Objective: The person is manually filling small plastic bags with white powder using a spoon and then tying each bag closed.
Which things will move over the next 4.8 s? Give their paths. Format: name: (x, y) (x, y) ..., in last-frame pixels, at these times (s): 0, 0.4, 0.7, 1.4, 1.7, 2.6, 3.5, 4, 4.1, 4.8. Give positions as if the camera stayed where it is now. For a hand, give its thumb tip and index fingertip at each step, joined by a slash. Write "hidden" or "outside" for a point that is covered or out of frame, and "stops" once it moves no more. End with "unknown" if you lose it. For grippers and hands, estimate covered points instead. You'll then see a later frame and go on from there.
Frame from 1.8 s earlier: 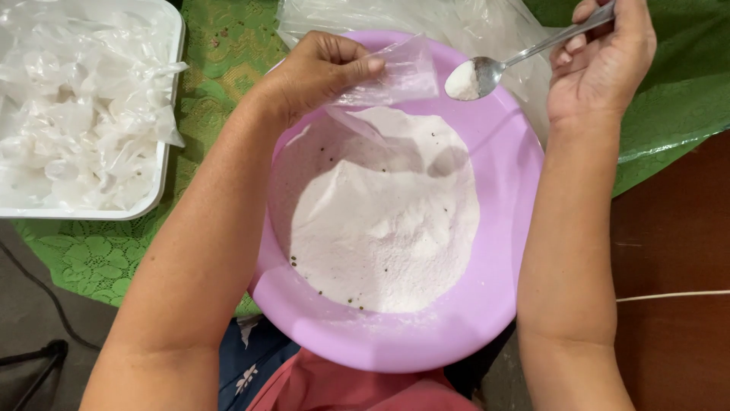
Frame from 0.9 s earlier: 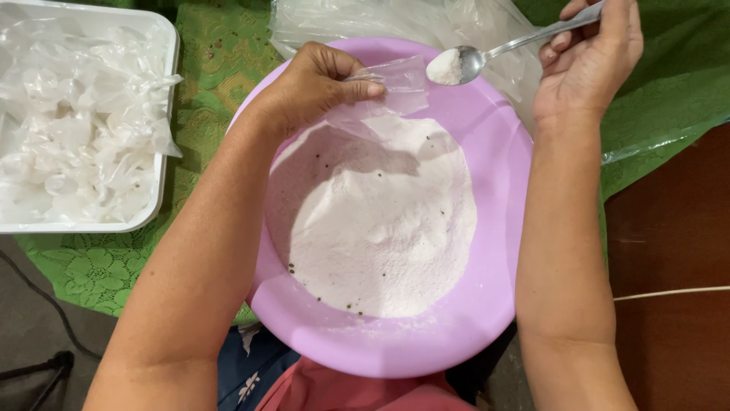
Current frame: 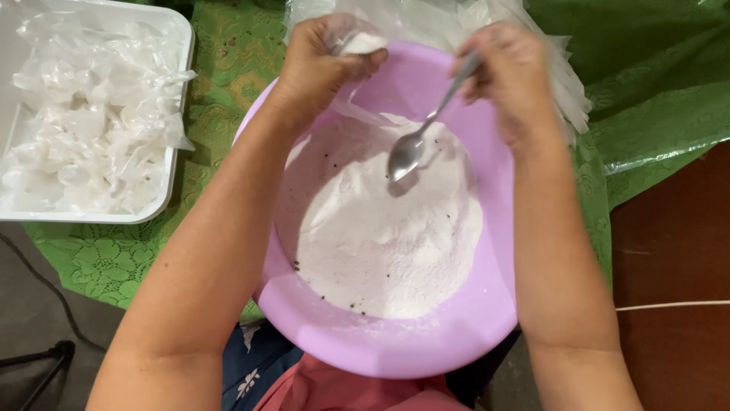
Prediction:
metal spoon: (435, 114) (421, 133) (503, 63) (494, 65) (425, 112) stops
small clear plastic bag: (356, 57) (374, 81) (375, 92) (372, 83) (370, 82) (447, 62) (396, 64) (400, 77) (393, 66) (415, 57)
left hand: (390, 56)/(380, 41) (391, 106)/(398, 77) (391, 121)/(404, 84) (400, 96)/(401, 70) (404, 87)/(404, 70) (430, 111)/(428, 125) (378, 53)/(370, 56) (421, 67)/(406, 77) (413, 51)/(400, 60) (421, 52)/(404, 71)
right hand: (480, 32)/(468, 48) (442, 68)/(436, 81) (575, 12)/(560, 21) outside/(551, 0) (432, 53)/(444, 24) outside (448, 67)/(457, 80) (424, 54)/(435, 51) (428, 46)/(440, 22) (424, 67)/(422, 66)

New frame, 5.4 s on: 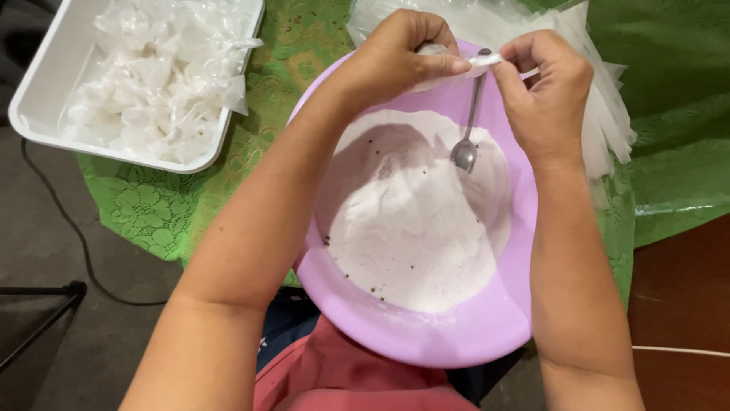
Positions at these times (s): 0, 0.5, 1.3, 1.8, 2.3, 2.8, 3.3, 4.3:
small clear plastic bag: hidden hidden hidden hidden outside (472, 86) (499, 105) (429, 63)
left hand: (466, 68)/(451, 69) (321, 20)/outside (266, 64)/(254, 27) (361, 23)/outside (361, 6)/outside (453, 111)/(448, 124) (426, 174)/(425, 173) (470, 34)/(468, 31)
right hand: (494, 60)/(496, 65) (506, 74)/(516, 58) (610, 61)/(606, 54) (622, 60)/(621, 50) (590, 48)/(589, 43) (486, 54)/(463, 58) (534, 45)/(551, 49) (464, 106)/(462, 97)

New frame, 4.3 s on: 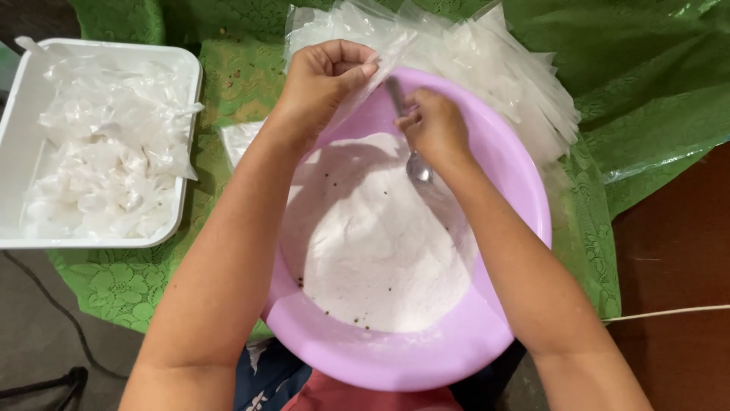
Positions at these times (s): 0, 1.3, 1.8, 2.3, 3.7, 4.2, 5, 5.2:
metal spoon: (407, 129) (523, 58) (491, 51) (424, 119) (452, 108) (403, 187) stops
small clear plastic bag: (348, 100) (379, 112) (371, 133) (364, 119) (372, 120) (385, 114) (466, 111) (492, 107)
left hand: (378, 67)/(377, 64) (395, 93)/(390, 96) (406, 107)/(409, 96) (387, 116)/(386, 91) (395, 116)/(391, 80) (415, 118)/(406, 79) (445, 157)/(454, 128) (466, 172)/(478, 164)
right hand: (402, 126)/(398, 118) (560, 27)/(555, 26) (527, 12)/(521, 23) (434, 89)/(427, 94) (463, 66)/(456, 72) (423, 79)/(422, 86) (551, 28)/(546, 14) (578, 12)/outside

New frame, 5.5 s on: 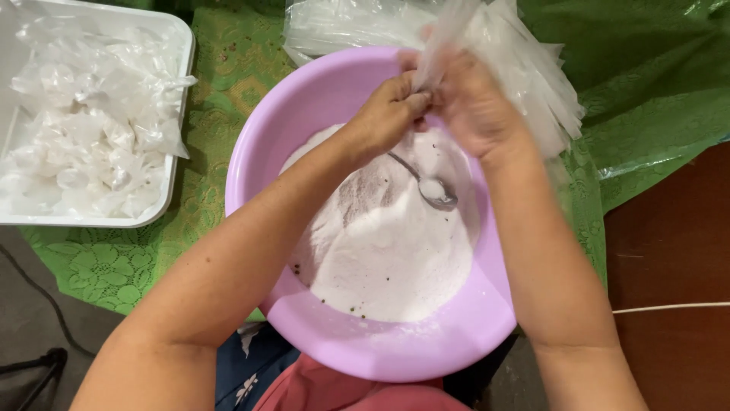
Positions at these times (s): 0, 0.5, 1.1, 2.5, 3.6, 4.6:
small clear plastic bag: (431, 69) (443, 71) (402, 95) (399, 58) hidden hidden
left hand: (430, 98)/(440, 106) (403, 86)/(395, 107) (424, 87)/(408, 92) (415, 59)/(406, 14) (435, 29)/(443, 11) (409, 21)/(409, 18)
right hand: (441, 51)/(418, 33) (529, 13)/(507, 57) (416, 80)/(424, 78) (418, 60)/(415, 65) (390, 160)/(396, 155) (396, 114)/(389, 110)

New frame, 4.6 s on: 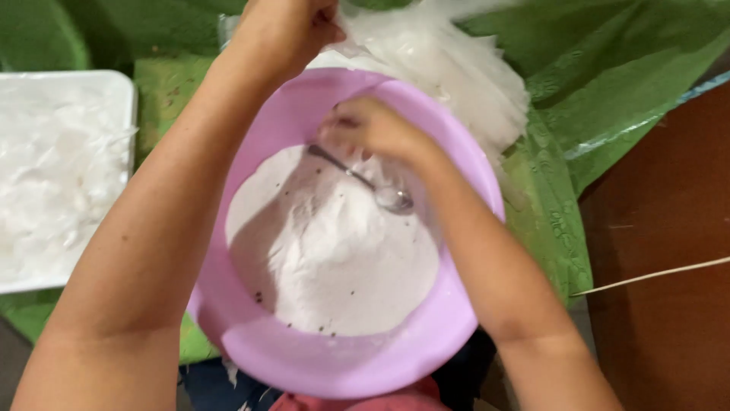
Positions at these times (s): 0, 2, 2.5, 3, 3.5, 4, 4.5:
metal spoon: (360, 178) (348, 169) (352, 135) (332, 156) (427, 52) (431, 45) (390, 48)
small clear plastic bag: (348, 40) hidden (290, 60) (306, 82) (319, 103) (321, 116) (318, 119)
right hand: (328, 131)/(325, 127) (341, 165)/(345, 170) (341, 109)/(338, 122) (327, 124)/(331, 132) (472, 3)/(469, 18) outside/(482, 13) (441, 0)/(427, 19)

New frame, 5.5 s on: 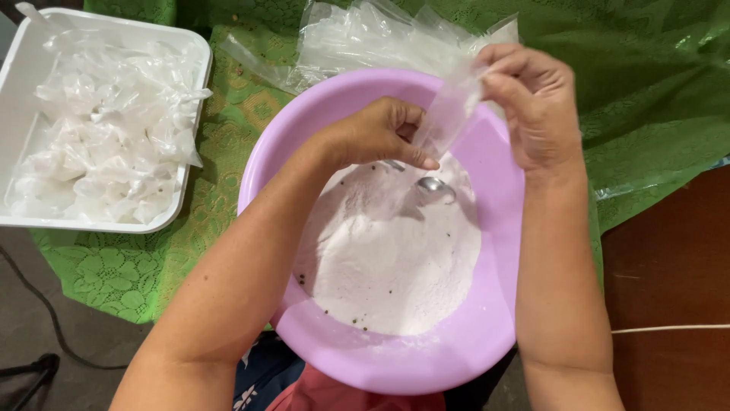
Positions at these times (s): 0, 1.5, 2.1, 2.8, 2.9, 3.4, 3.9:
small clear plastic bag: (445, 116) (421, 113) (381, 92) (390, 84) (393, 86) (409, 94) (408, 100)
left hand: (436, 169)/(439, 148) (436, 129)/(428, 133) (390, 55)/(374, 65) (408, 78)/(394, 64) (405, 81)/(394, 76) (415, 75)/(402, 98) (415, 85)/(412, 100)
right hand: (493, 75)/(502, 72) (442, 67)/(443, 98) (422, 87)/(424, 123) (426, 80)/(439, 68) (392, 106)/(400, 103) (420, 92)/(420, 92) (423, 94)/(420, 92)

